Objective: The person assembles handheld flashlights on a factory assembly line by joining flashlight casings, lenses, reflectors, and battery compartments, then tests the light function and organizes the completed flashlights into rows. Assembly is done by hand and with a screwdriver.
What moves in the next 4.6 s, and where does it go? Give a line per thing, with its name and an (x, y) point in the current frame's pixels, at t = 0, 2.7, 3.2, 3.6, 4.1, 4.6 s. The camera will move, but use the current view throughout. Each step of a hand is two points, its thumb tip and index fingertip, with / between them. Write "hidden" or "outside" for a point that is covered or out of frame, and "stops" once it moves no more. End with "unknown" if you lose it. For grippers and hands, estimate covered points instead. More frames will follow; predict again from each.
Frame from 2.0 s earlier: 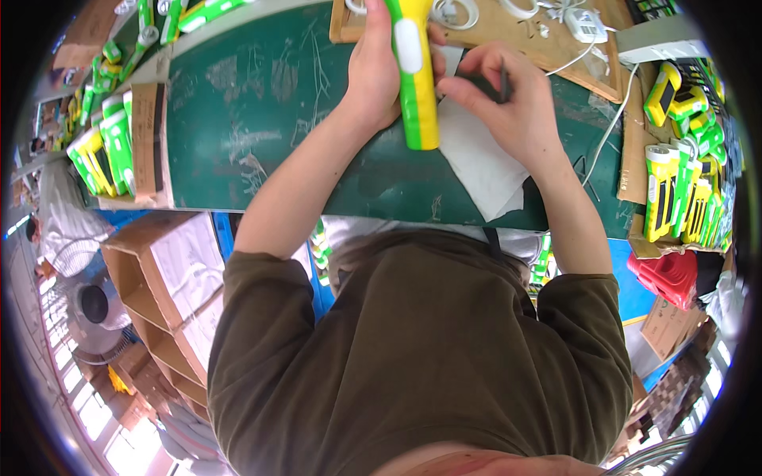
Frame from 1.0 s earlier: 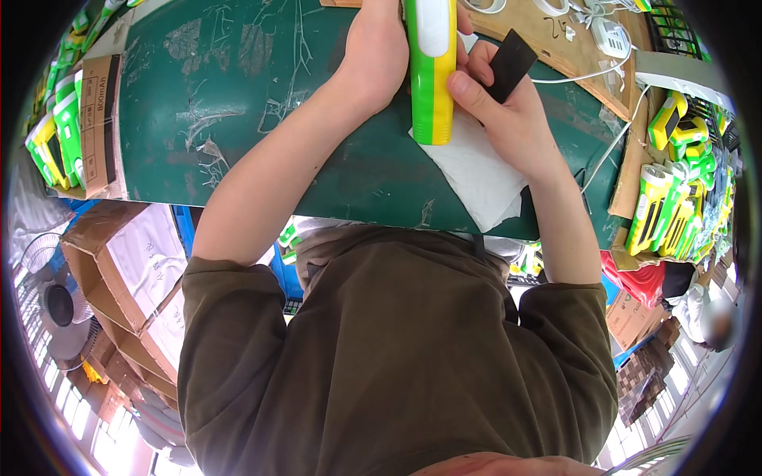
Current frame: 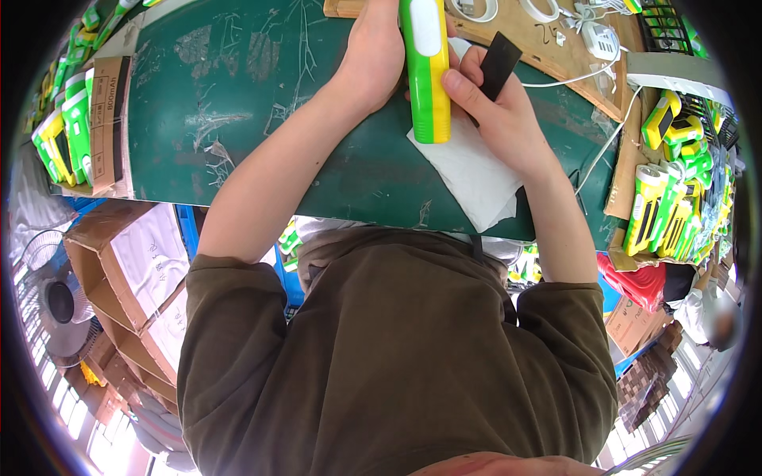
flat black tool: (497, 67) hidden hidden hidden (639, 465) (352, 241)

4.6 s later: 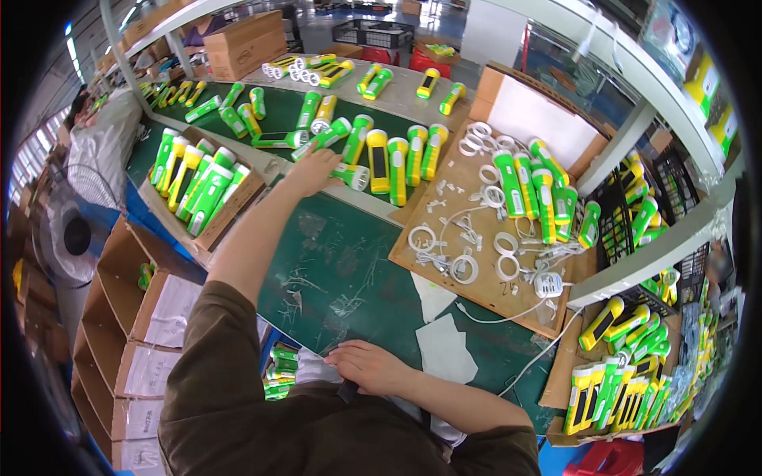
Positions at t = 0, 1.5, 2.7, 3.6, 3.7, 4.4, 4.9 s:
green and yellow flashlight: (339, 173) (256, 211) stops
left hand: (342, 185)/(342, 153) (389, 169)/(355, 164) (408, 185)/(372, 168) (396, 180)/(360, 161) (394, 178)/(358, 161) (398, 175)/(361, 155) (387, 176)/(354, 150)

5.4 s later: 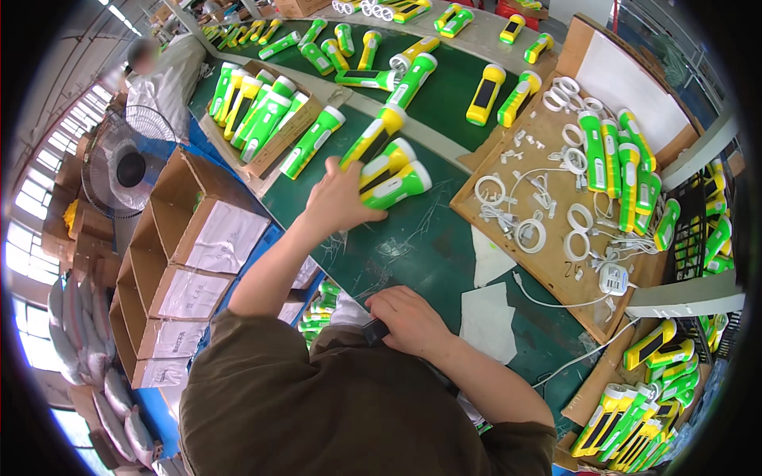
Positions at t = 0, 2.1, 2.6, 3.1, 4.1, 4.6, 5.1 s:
bunch of three green and yellow flashlights: (383, 163) (324, 167) stops

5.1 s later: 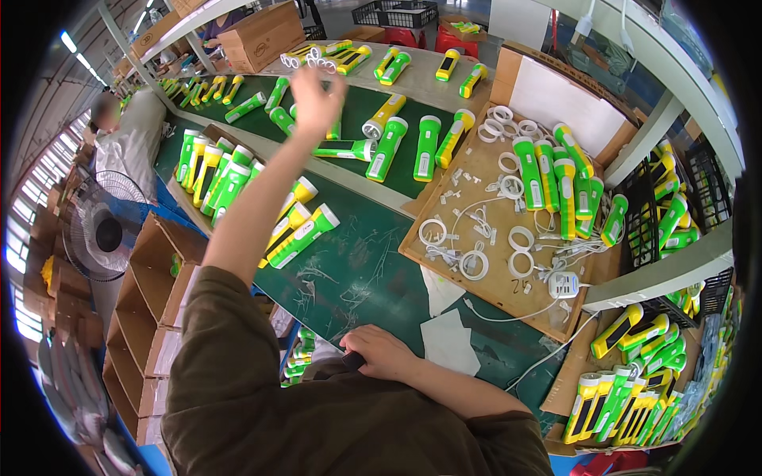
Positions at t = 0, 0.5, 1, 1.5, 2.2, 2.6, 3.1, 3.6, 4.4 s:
flat black tool: (354, 359) (352, 358) (358, 371) (523, 285) (431, 335) (419, 351) (448, 324) (479, 321) (494, 315)
green flashlight with yellow back: (387, 149) (407, 141) (427, 228) (433, 269) (431, 273) (435, 283) (449, 285) (443, 279) (452, 303)
white charging cable: (506, 319) (506, 319) (506, 319) (506, 319) (506, 319) (506, 319) (506, 319) (521, 317) (520, 307)
left hand: (350, 80)/(341, 73) (394, 167)/(384, 147) (432, 208)/(444, 223) (446, 246)/(453, 274) (434, 239)/(451, 260) (431, 240)/(453, 273) (444, 264)/(461, 268) (446, 258)/(457, 272) (457, 290)/(468, 285)
right hand: (360, 364)/(351, 347) (358, 362)/(349, 344) (361, 366)/(350, 353) (502, 289)/(506, 285) (427, 342)/(419, 337) (417, 348)/(426, 333) (427, 314)/(450, 318) (483, 318)/(487, 317) (472, 304)/(480, 302)

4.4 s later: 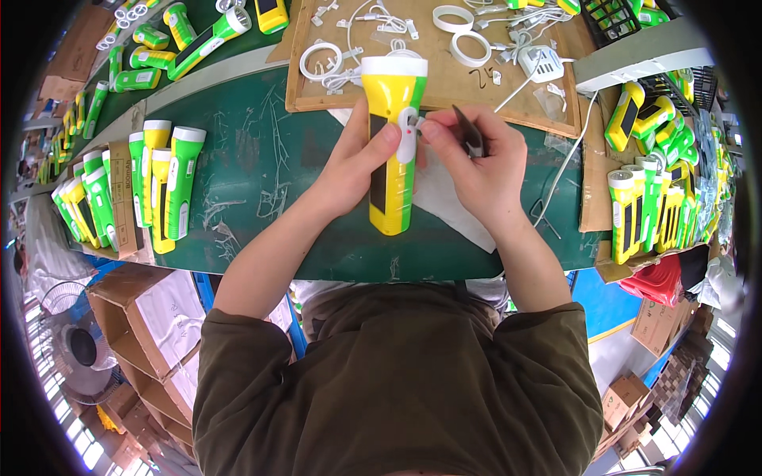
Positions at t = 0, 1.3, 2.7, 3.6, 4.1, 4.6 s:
flat black tool: (469, 131) (504, 121) (486, 112) (487, 123) (482, 127) (528, 95)
green flashlight with yellow back: (393, 143) (406, 187) (396, 183) (297, 306) hidden hidden
white charging cable: (502, 105) hidden (527, 100) hidden hidden hidden
left hand: (389, 120)/(405, 107) (429, 174)/(438, 157) (401, 134)/(432, 154) (304, 301)/(305, 308) (302, 308)/(304, 305) (312, 309)/(311, 305)
right hand: (427, 129)/(437, 121) (455, 155)/(481, 128) (458, 114)/(449, 120) (445, 122)/(471, 125) (440, 124)/(458, 125) (483, 92)/(486, 68)

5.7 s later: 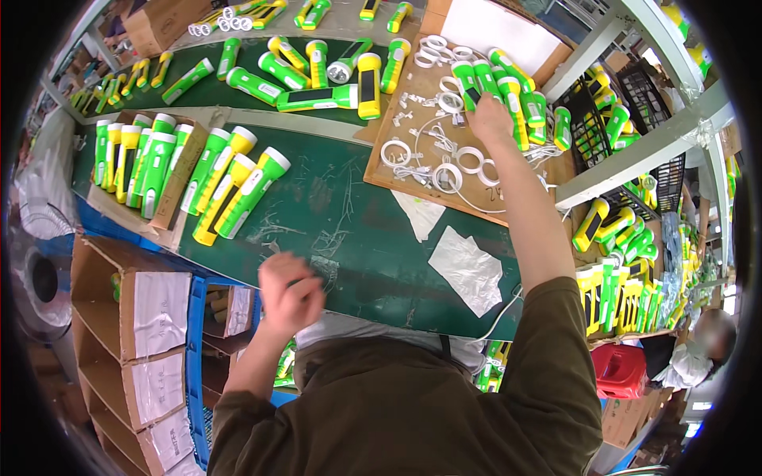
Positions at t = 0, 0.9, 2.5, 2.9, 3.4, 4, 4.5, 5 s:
flat black tool: (473, 96) (458, 256) (432, 130) (425, 149) (429, 159) (465, 209) (422, 218) hidden
yellow flashlight with green back: (319, 99) (350, 111) (378, 160) (390, 167) (394, 172) (406, 206) (416, 195) (416, 195)
small white switch button: hidden hidden (399, 142) (392, 149) hidden hidden hidden (423, 185)
left hand: (313, 280)/(314, 278) (367, 95)/(367, 96) (358, 126)/(390, 139) (369, 134)/(399, 138) (385, 141)/(399, 143) (413, 172)/(423, 195) (420, 173)/(421, 162) (421, 164)/(423, 170)
right hand: (469, 115)/(485, 106) (436, 245)/(457, 244) (401, 137)/(402, 134) (394, 147)/(398, 143) (398, 155)/(409, 156) (462, 211)/(462, 204) (430, 226)/(436, 217) (421, 245)/(421, 237)

